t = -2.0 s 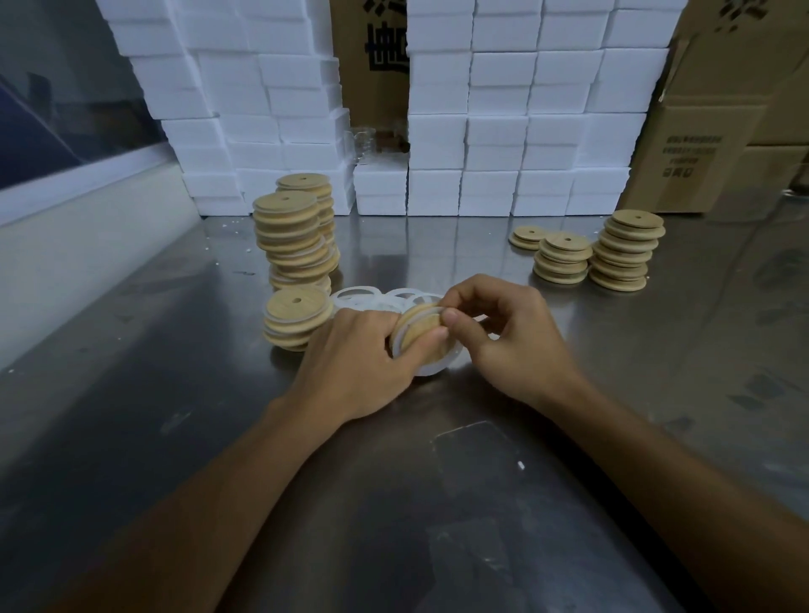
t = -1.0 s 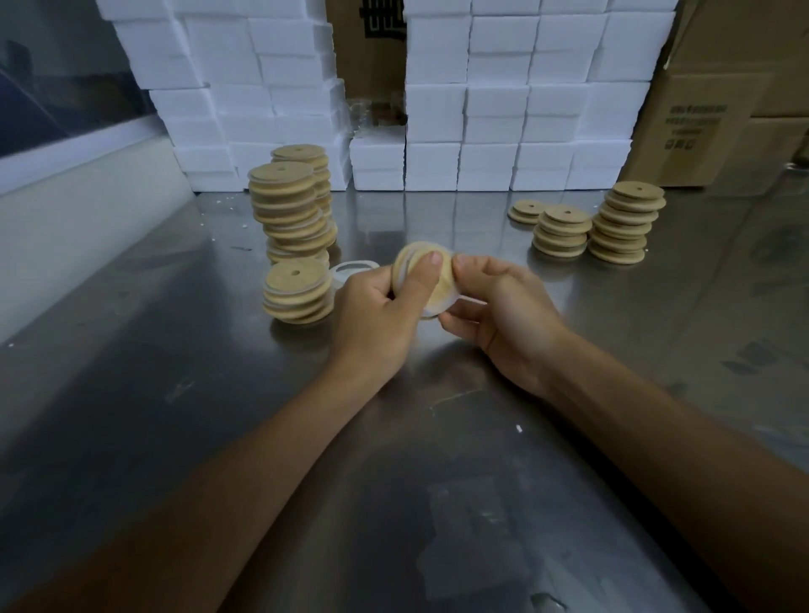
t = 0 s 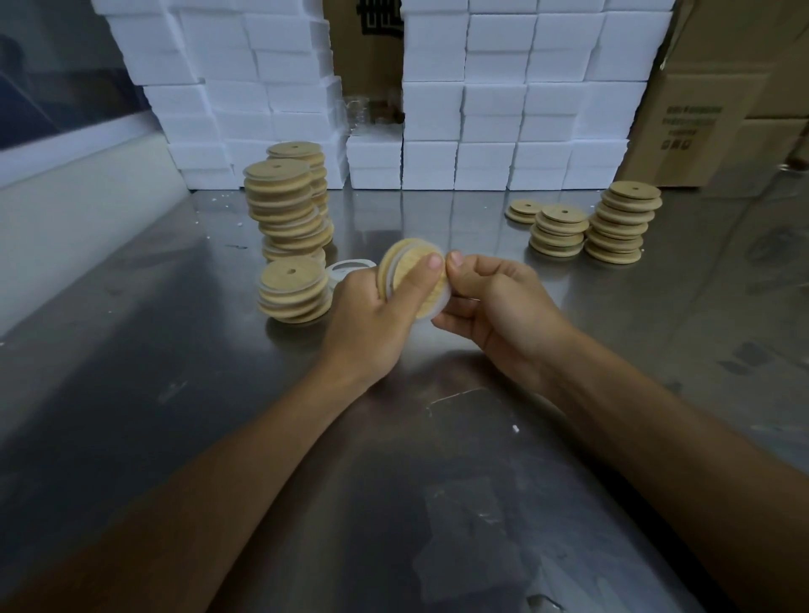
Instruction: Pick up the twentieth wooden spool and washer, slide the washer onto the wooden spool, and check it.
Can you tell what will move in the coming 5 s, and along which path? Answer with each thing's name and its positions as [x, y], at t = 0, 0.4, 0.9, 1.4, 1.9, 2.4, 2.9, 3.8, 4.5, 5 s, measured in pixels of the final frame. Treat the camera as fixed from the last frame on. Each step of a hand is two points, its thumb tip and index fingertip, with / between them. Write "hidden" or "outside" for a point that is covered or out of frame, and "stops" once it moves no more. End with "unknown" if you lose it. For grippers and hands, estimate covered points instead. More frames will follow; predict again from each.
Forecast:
round wooden spool: [413, 278] [422, 299] [422, 296] [420, 289] [420, 293] [421, 295] [420, 290] [416, 284] [425, 275] [432, 258]
translucent white ring washer: [418, 282] [427, 303] [427, 298] [425, 291] [423, 292] [424, 293] [423, 289] [416, 284] [425, 275] [432, 259]
left hand: [437, 254]/[420, 298] [455, 287]/[441, 299] [448, 275]/[423, 307] [446, 269]/[426, 303] [434, 264]/[408, 316] [438, 265]/[416, 308] [434, 261]/[411, 311] [424, 273]/[421, 288] [408, 273]/[411, 235] [407, 267]/[406, 271]
right hand: [443, 254]/[420, 272] [446, 262]/[447, 275] [444, 255]/[425, 284] [446, 253]/[428, 287] [444, 244]/[428, 280] [447, 248]/[417, 290] [450, 253]/[427, 287] [445, 264]/[444, 277] [444, 274]/[452, 279] [458, 249]/[465, 253]

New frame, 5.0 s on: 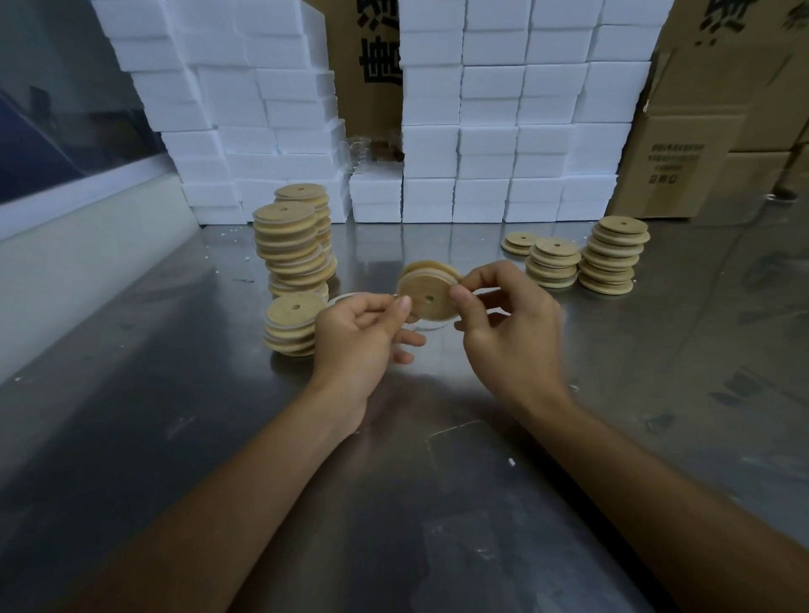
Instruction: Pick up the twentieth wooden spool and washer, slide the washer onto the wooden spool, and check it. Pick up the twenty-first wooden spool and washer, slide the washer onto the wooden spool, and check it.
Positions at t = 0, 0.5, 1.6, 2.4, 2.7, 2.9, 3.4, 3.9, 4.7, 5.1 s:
round wooden spool: [430, 293] [420, 272] [300, 271] [290, 294] stops
translucent white ring washer: [430, 294] [420, 272] [300, 277] [290, 299] stops
round wooden spool: [556, 249] [556, 249] [556, 249] [556, 249] [556, 249] [548, 249] [550, 251] [534, 258] [443, 319] [432, 325]
translucent white ring washer: hidden hidden hidden hidden hidden [383, 322] [389, 324] [386, 327] [438, 320] [429, 326]
left hand: [406, 302]/[405, 307] [415, 306]/[420, 307] [257, 269]/[264, 281] [241, 281]/[245, 313] [406, 322]/[392, 344] [407, 340]/[406, 327] [390, 328]/[389, 325] [383, 319]/[390, 327] [406, 306]/[408, 305] [401, 306]/[402, 315]
right hand: [454, 286]/[460, 290] [429, 301]/[430, 306] [449, 296]/[448, 311] [462, 294]/[461, 309] [511, 275]/[517, 265] [516, 268]/[544, 233] [536, 275]/[548, 248] [506, 242]/[520, 249] [462, 283]/[439, 282] [437, 303]/[426, 289]

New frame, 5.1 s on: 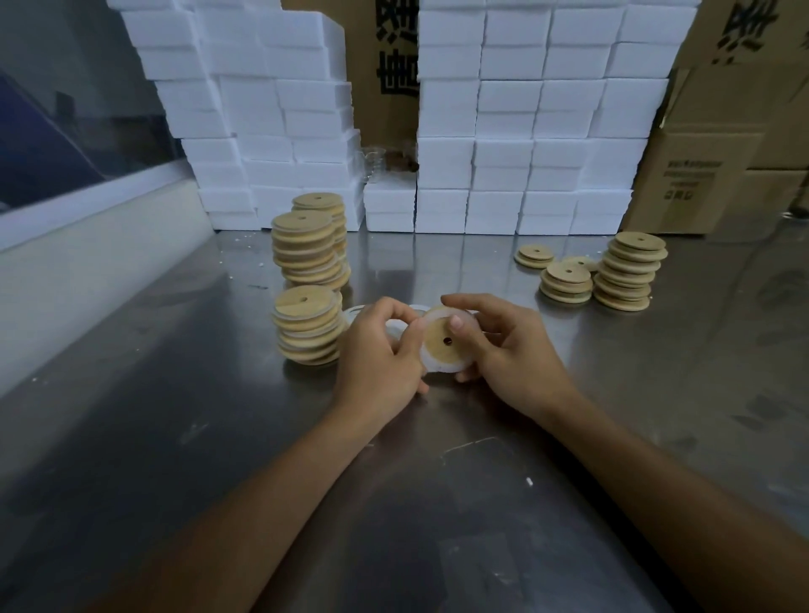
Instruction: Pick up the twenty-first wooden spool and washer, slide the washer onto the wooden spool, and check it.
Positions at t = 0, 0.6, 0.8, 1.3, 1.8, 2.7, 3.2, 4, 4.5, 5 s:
round wooden spool: [449, 339] [448, 342] [448, 343] [447, 345] [442, 343] [430, 333] [429, 322] [447, 334] [435, 326] [430, 320]
translucent white ring washer: [445, 339] [448, 344] [448, 345] [447, 347] [442, 347] [431, 337] [427, 327] [444, 337] [434, 333] [430, 326]
left hand: [416, 318]/[418, 327] [416, 322]/[418, 333] [413, 323]/[420, 336] [414, 320]/[418, 333] [404, 323]/[403, 337] [441, 303]/[414, 339] [432, 292]/[416, 325] [468, 324]/[464, 349] [451, 312]/[434, 345] [447, 307]/[434, 335]
right hand: [453, 316]/[442, 301] [457, 313]/[457, 321] [457, 314]/[458, 324] [455, 314]/[464, 331] [455, 321]/[457, 328] [446, 307]/[445, 329] [452, 297]/[427, 313] [468, 305]/[461, 314] [455, 300]/[435, 330] [448, 313]/[430, 329]

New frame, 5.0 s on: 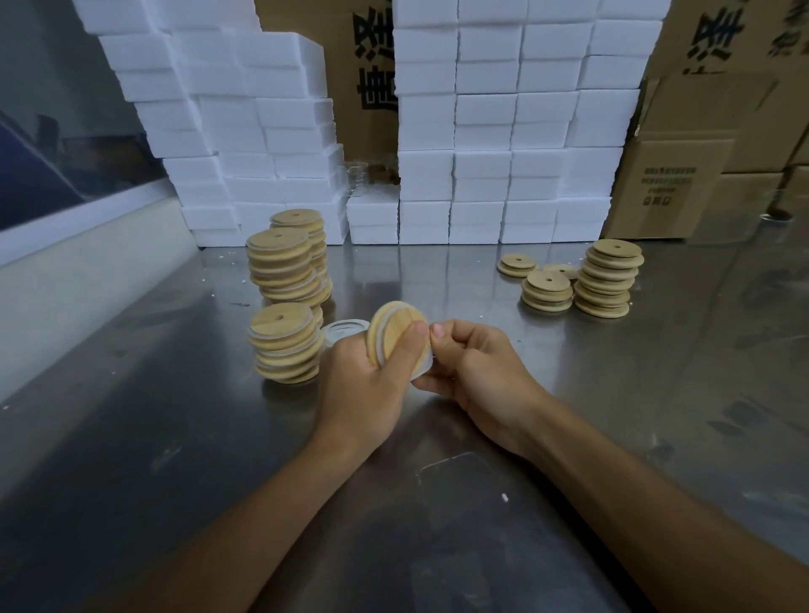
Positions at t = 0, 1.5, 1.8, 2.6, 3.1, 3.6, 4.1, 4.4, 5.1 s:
round wooden spool: [398, 337] [412, 353] [395, 339] [401, 324] [402, 331] [399, 329] [407, 322] [414, 319] [414, 300]
translucent white ring washer: [404, 341] [416, 353] [398, 339] [402, 323] [403, 330] [399, 327] [407, 320] [414, 317] [414, 299]
left hand: [419, 322]/[411, 350] [434, 346]/[410, 382] [415, 326]/[407, 363] [414, 320]/[390, 275] [402, 325]/[411, 294] [406, 326]/[368, 332] [395, 330]/[392, 350] [381, 334]/[386, 336] [396, 334]/[406, 340]
right hand: [424, 327]/[406, 344] [442, 324]/[437, 343] [425, 324]/[418, 343] [431, 326]/[430, 337] [420, 326]/[423, 312] [418, 325]/[427, 322] [424, 319]/[432, 319] [427, 313]/[443, 324] [425, 320]/[424, 341]

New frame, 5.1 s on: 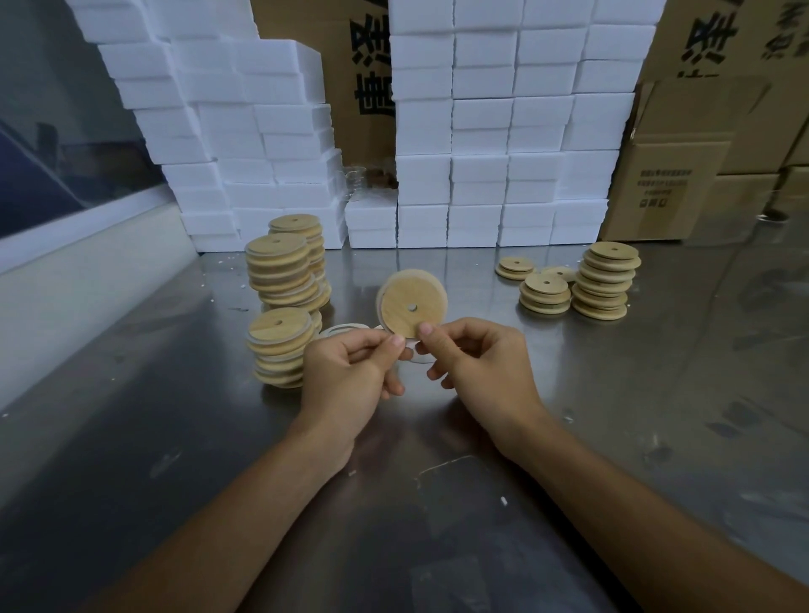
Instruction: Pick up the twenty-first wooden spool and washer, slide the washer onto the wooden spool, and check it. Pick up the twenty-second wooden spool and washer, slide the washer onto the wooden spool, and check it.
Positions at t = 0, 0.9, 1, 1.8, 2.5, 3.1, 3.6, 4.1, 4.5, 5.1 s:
round wooden spool: [412, 305] [278, 268] [266, 272] [262, 316] stops
translucent white ring washer: [412, 303] [279, 272] [268, 275] [262, 321] stops
round wooden spool: [546, 284] [546, 284] [546, 284] [546, 284] [546, 284] [540, 287] [509, 279] [468, 311] [444, 340] [411, 348]
translucent white ring washer: hidden [370, 358] [370, 358] [370, 358] [374, 353] [372, 352] [391, 359] [399, 346] [427, 339] [417, 353]
left hand: [395, 338]/[404, 344] [267, 301]/[268, 315] [260, 307]/[266, 315] [276, 325]/[308, 335] [388, 359]/[383, 362] [361, 344]/[367, 344] [377, 335]/[385, 341] [369, 322]/[373, 338] [392, 324]/[395, 339] [384, 326]/[387, 339]
right hand: [423, 324]/[423, 344] [449, 319]/[442, 331] [447, 318]/[441, 331] [447, 319]/[443, 334] [501, 313]/[516, 281] [507, 296]/[532, 285] [502, 283]/[515, 279] [476, 322]/[470, 306] [475, 298]/[444, 323] [427, 326]/[423, 316]

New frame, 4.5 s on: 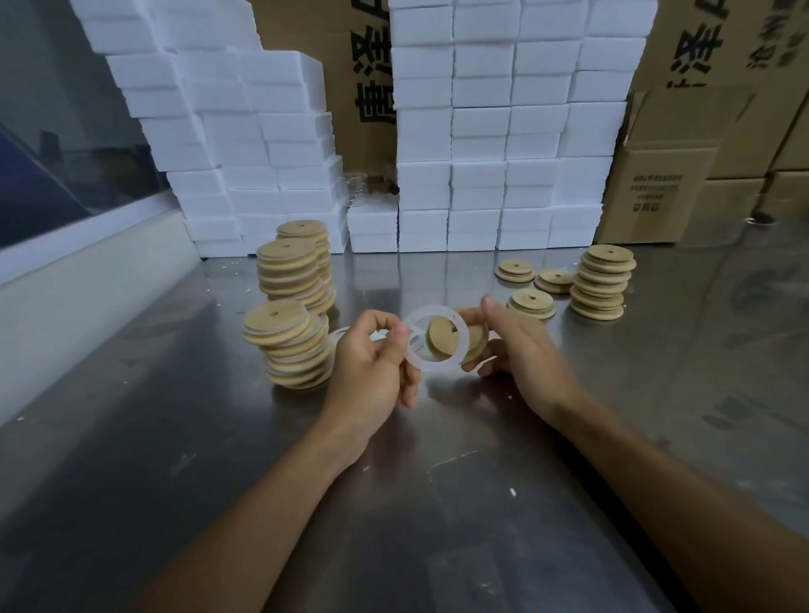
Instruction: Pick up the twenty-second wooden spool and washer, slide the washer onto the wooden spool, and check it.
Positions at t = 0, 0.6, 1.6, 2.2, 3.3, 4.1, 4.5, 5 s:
round wooden spool: [456, 337] [427, 345] [426, 360] [431, 362] [438, 370] [430, 359] [418, 348] [441, 375]
translucent white ring washer: [435, 339] [425, 352] [426, 364] [432, 364] [439, 372] [436, 362] [421, 349] [447, 378]
left hand: [400, 325]/[404, 340] [393, 327]/[396, 340] [394, 343]/[393, 356] [448, 356]/[441, 357] [460, 368]/[445, 386] [451, 349]/[436, 369] [438, 335]/[425, 367] [468, 366]/[445, 386]
right hand: [481, 299]/[450, 324] [435, 327]/[430, 317] [445, 335]/[445, 347] [444, 332]/[438, 335] [444, 334]/[440, 340] [443, 320]/[436, 349] [443, 322]/[435, 346] [460, 341]/[455, 352]

